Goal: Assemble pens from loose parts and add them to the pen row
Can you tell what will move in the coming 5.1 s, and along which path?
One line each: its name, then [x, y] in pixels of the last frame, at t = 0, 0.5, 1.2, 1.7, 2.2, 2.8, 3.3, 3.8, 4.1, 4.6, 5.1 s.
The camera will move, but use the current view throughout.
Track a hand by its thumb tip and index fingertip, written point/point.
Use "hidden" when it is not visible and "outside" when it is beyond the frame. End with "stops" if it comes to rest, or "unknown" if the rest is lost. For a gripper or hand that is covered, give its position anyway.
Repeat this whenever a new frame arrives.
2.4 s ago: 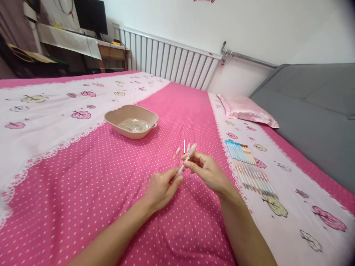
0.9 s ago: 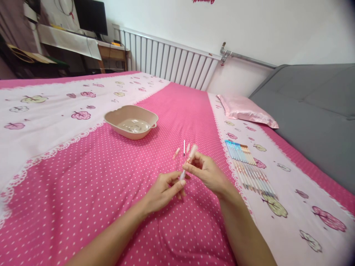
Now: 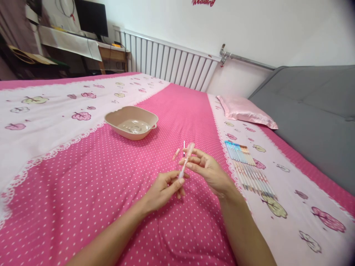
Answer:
right hand: [186, 163]/[183, 151] [184, 164]/[183, 150] [183, 166]/[182, 152] [187, 164]/[181, 148] [185, 166]/[181, 151] [186, 162]/[184, 145] [195, 152]/[190, 140] [191, 155]/[191, 145] [191, 155]/[188, 142] [188, 158]/[186, 145] [185, 160]/[187, 149]

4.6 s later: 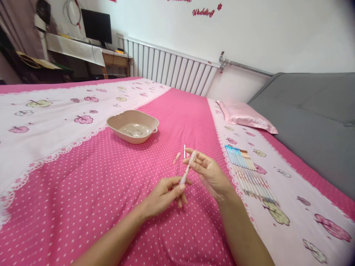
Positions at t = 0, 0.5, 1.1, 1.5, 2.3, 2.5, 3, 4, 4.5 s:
pale pink pen: [187, 171] [187, 172] [185, 172] [185, 172] [190, 169] [193, 166] [194, 165] [190, 166] [189, 170]
left hand: [186, 186]/[193, 184] [189, 188]/[189, 189] [185, 185]/[193, 185] [184, 185]/[194, 186] [183, 181]/[195, 185] [182, 180]/[195, 188] [186, 186]/[189, 201] [185, 185]/[195, 186] [183, 185]/[188, 197]
right hand: [189, 163]/[187, 150] [186, 165]/[188, 154] [191, 164]/[185, 147] [189, 163]/[186, 152] [196, 157]/[194, 151] [200, 154]/[198, 148] [200, 154]/[199, 148] [197, 157]/[194, 150] [194, 161]/[191, 153]

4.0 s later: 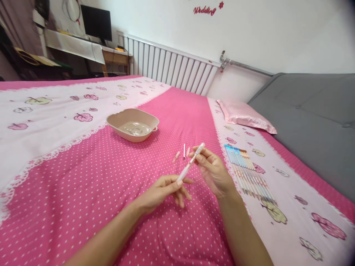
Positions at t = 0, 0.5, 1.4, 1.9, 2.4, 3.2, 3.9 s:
pale pink pen: [190, 164] [189, 168] [183, 161] [176, 159] [201, 153] [289, 196] [273, 191]
left hand: [185, 183]/[194, 184] [183, 183]/[188, 194] [183, 180]/[181, 180] [178, 177]/[175, 173] [184, 186]/[180, 176] stops
right hand: [197, 155]/[194, 148] [193, 159]/[191, 152] [187, 158]/[181, 151] [170, 171]/[173, 170] [198, 162]/[200, 163] [291, 196]/[294, 196] [277, 188]/[279, 188]

